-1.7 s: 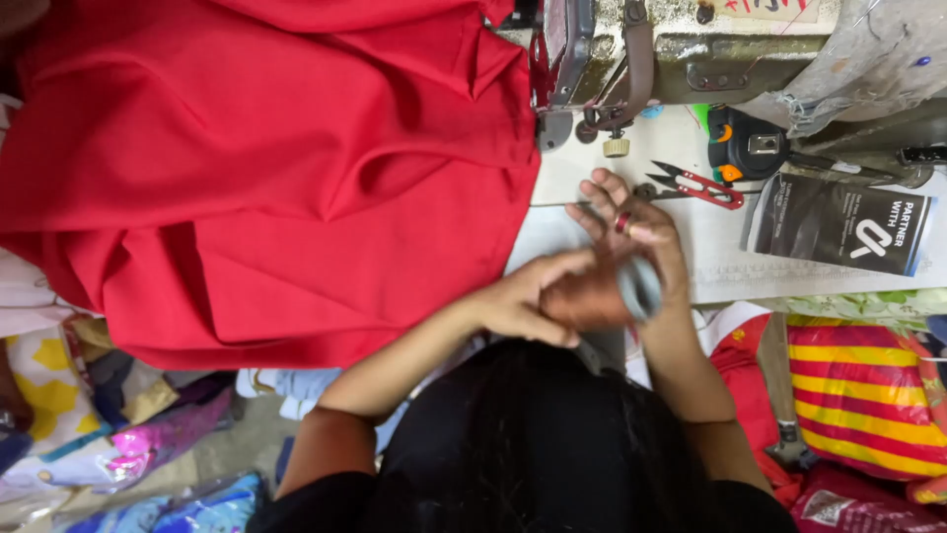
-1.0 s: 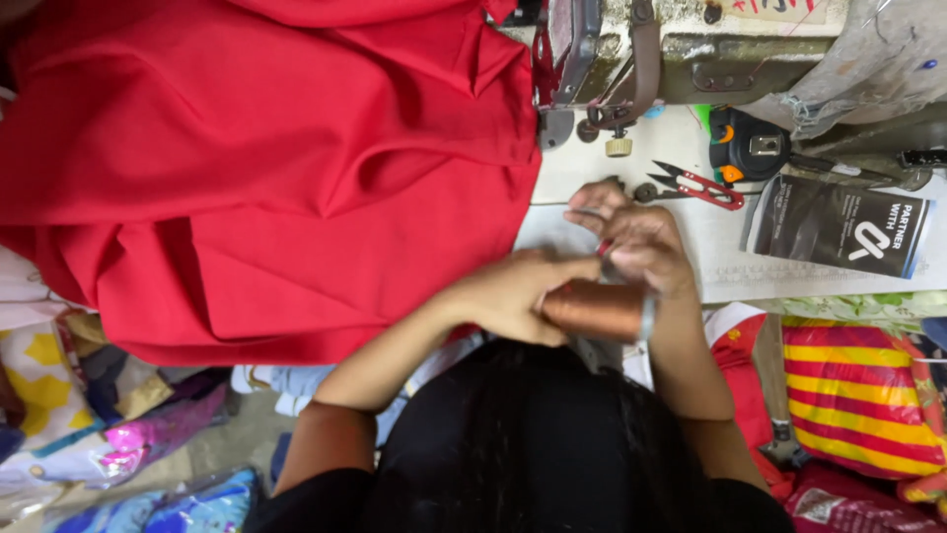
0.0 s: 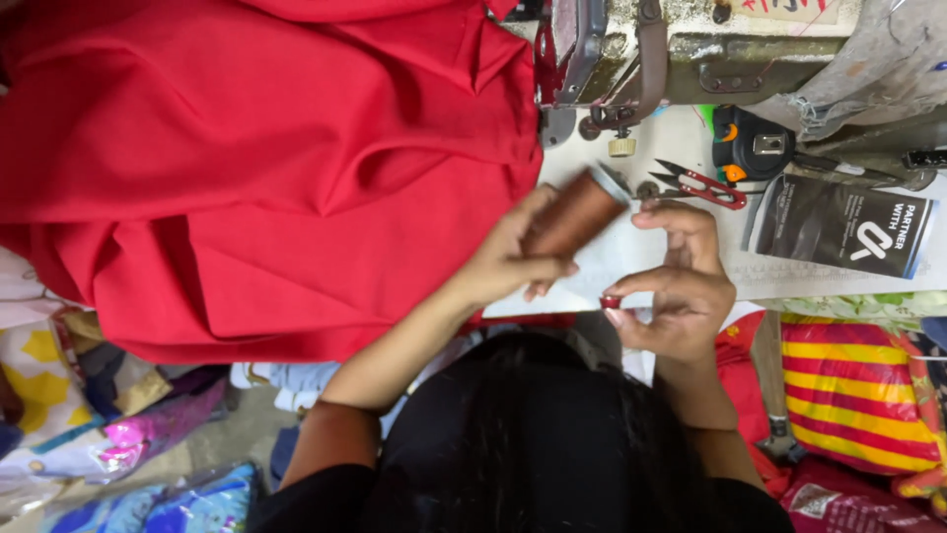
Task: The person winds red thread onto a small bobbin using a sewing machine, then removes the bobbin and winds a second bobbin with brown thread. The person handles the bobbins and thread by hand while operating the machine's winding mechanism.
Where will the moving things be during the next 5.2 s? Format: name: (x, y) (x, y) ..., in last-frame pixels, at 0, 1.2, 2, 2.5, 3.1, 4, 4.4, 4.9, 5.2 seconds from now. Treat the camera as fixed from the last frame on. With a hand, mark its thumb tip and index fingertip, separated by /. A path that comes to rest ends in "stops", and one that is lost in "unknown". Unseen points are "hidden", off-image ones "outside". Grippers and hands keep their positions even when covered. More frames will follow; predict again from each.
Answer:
brown thread spool: (574, 215) hidden (711, 132) stops
small metal bobbin with red thread: (610, 302) (757, 243) (677, 240) (650, 248) (631, 241) (642, 255) (634, 247) (643, 220) (666, 212)
left hand: (564, 274)/(571, 218) (725, 131)/(695, 146) (677, 260)/(684, 241) (644, 252)/(645, 243) (609, 226)/(607, 226) (624, 250)/(628, 256) (620, 244)/(624, 243) (575, 157)/(546, 94) (596, 248)/(599, 251)
right hand: (601, 311)/(615, 288) (756, 257)/(747, 247) (669, 250)/(668, 229) (632, 245)/(648, 236) (622, 242)/(631, 229) (632, 252)/(640, 243) (623, 248)/(634, 236) (640, 226)/(648, 206) (664, 203)/(674, 192)

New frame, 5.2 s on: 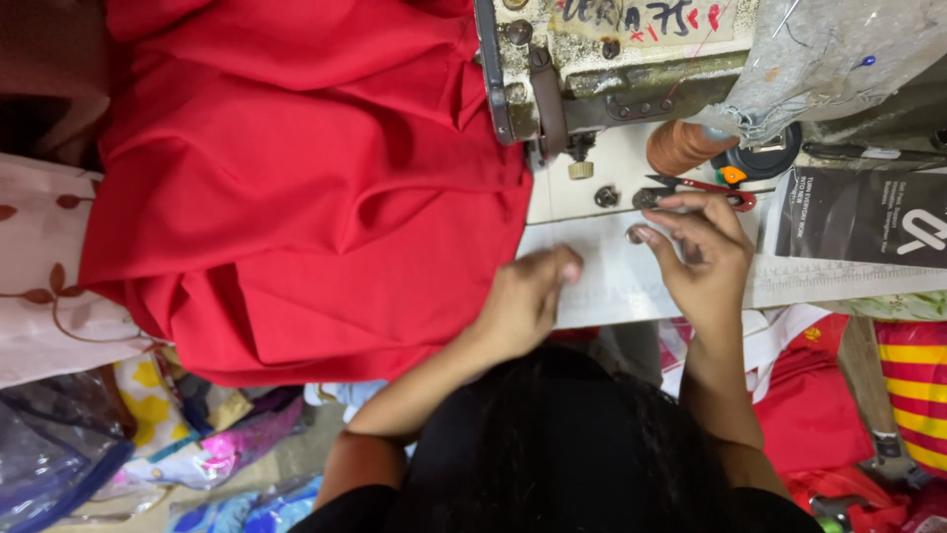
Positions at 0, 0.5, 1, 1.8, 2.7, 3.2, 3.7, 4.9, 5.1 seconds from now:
left hand: (570, 274)/(576, 277) (515, 334)/(516, 337) (462, 282)/(484, 288) (607, 339)/(610, 333) (630, 336)/(626, 318) (571, 226)/(577, 199) (577, 186)/(583, 172) (562, 156)/(498, 205) (511, 251)/(479, 272)
right hand: (638, 223)/(646, 212) (588, 143)/(616, 135) (593, 255)/(600, 269) (671, 263)/(678, 258) (613, 161)/(598, 164) (581, 156)/(577, 153) (647, 193)/(636, 193) (623, 212)/(621, 202) (641, 204)/(668, 161)

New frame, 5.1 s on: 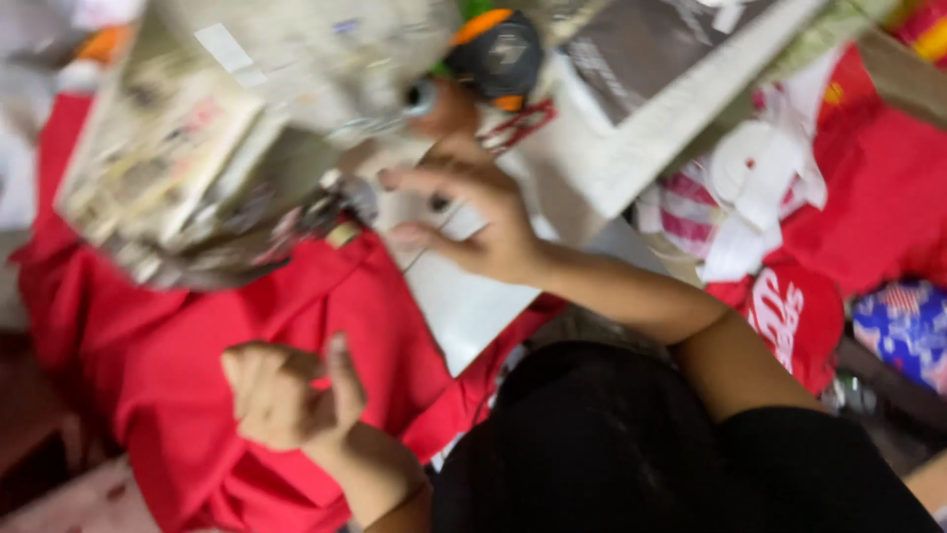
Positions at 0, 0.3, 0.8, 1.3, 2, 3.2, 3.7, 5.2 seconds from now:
small metal bobbin with red thread: (512, 198) (512, 198) (512, 198) (512, 198) (512, 198) hidden (575, 211) (489, 252)
left hand: (330, 339)/(326, 369) (173, 438)/(188, 426) (425, 170)/(281, 35) outside (550, 472)/(567, 459) (519, 221)/(524, 207) (559, 213)/(582, 197) (494, 267)/(490, 234)
right hand: (396, 229)/(389, 177) (365, 121)/(293, 133) outside outside (606, 442)/(583, 407) (636, 309)/(634, 308) (583, 246)/(583, 246) (503, 182)/(505, 176)

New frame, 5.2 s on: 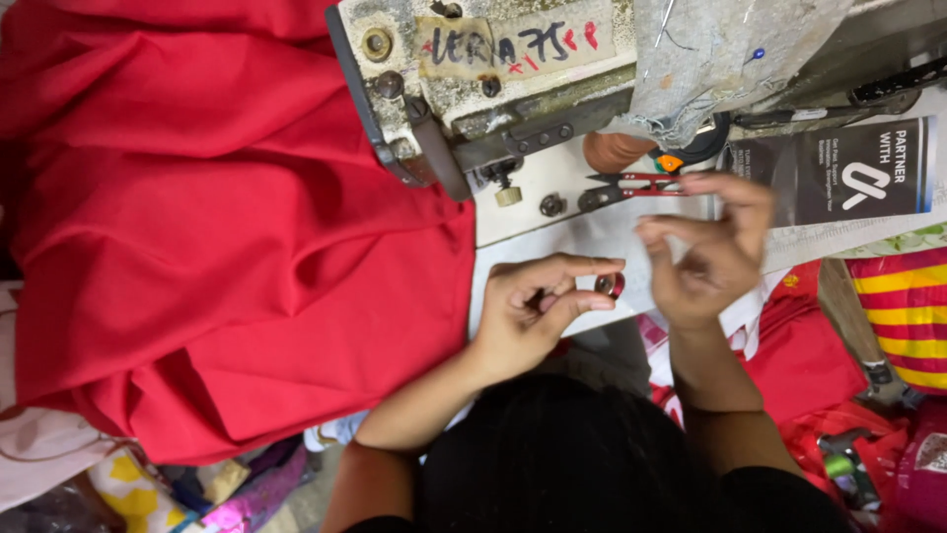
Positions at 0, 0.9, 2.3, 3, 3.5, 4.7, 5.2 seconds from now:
small metal bobbin with red thread: (608, 284) (569, 224) (865, 239) (898, 221) outside outside outside
bent wire hook tool: hidden hidden (894, 322) (921, 294) outside hidden hidden
left hand: (607, 301)/(616, 268) (570, 224)/(575, 201) (899, 240)/(924, 225) (945, 223)/(941, 209) outside outside outside
right hand: (651, 226)/(646, 221) (721, 99)/(725, 104) (832, 274)/(864, 306) (895, 264)/(902, 284) outside outside outside

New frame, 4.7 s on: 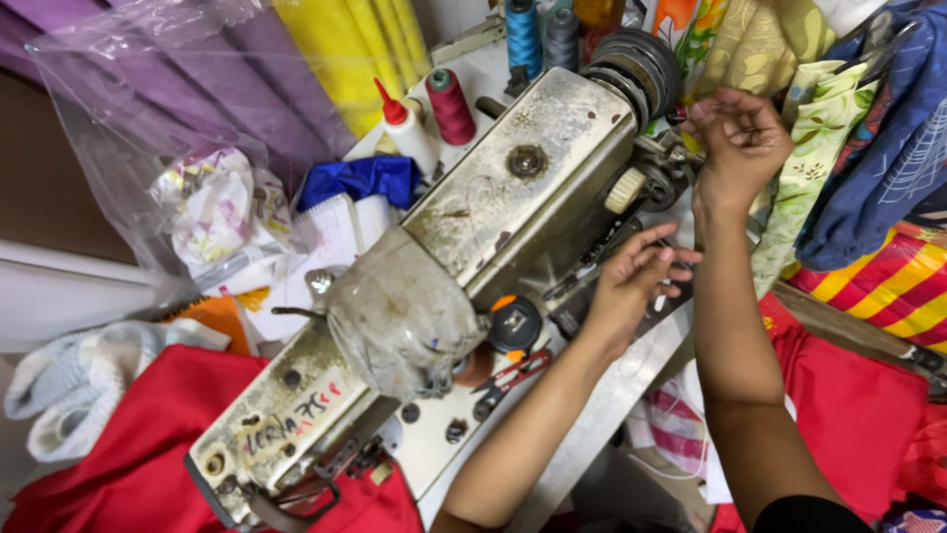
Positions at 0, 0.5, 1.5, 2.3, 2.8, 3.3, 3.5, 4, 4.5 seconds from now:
left hand: (673, 252)/(675, 232) (668, 255)/(686, 270) (715, 308)/(713, 299) (704, 321)/(706, 328) (703, 320)/(705, 327) (694, 318)/(698, 327) (692, 320)/(698, 327) (686, 312)/(687, 311) (685, 310)/(688, 317)

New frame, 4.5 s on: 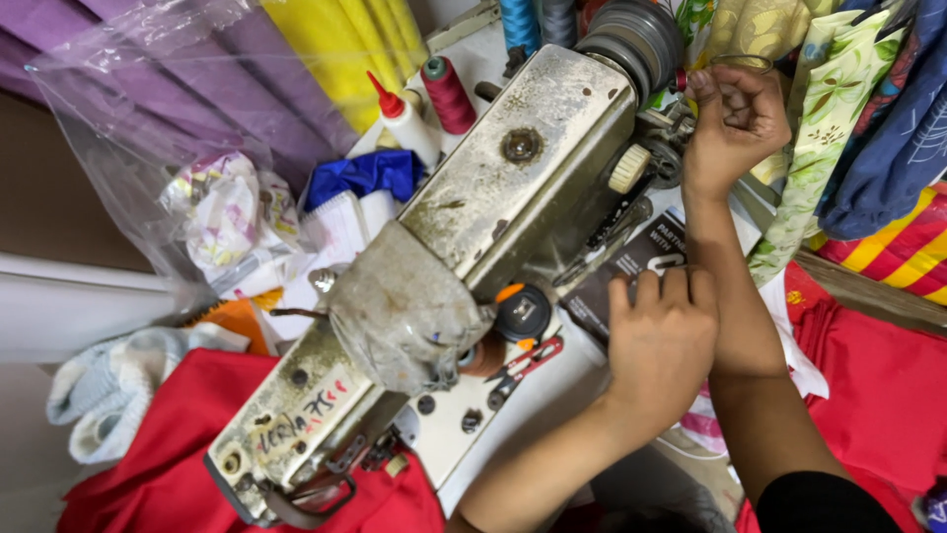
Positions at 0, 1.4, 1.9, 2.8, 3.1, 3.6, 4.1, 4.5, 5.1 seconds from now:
small metal bobbin with red thread: (679, 78) (678, 79) (679, 79) (677, 78) (679, 78) (679, 78) (677, 180) (626, 383) outside
bent wire hook tool: (734, 58) (730, 56) (731, 56) (729, 55) (730, 57) (731, 56) (716, 189) (700, 337) (593, 445)
left hand: (688, 291)/(692, 298) (681, 285)/(688, 293) (672, 282)/(679, 287) (662, 277)/(668, 284) (655, 276)/(664, 286) (646, 280)/(657, 291) (659, 254)/(648, 200) (651, 404)/(631, 389) outside
right hand: (703, 68)/(716, 78) (698, 70)/(714, 80) (697, 70)/(715, 80) (696, 71)/(713, 80) (699, 74)/(715, 82) (699, 73)/(717, 80) (702, 167)/(724, 180) (675, 374)/(688, 378) (582, 460)/(601, 460)

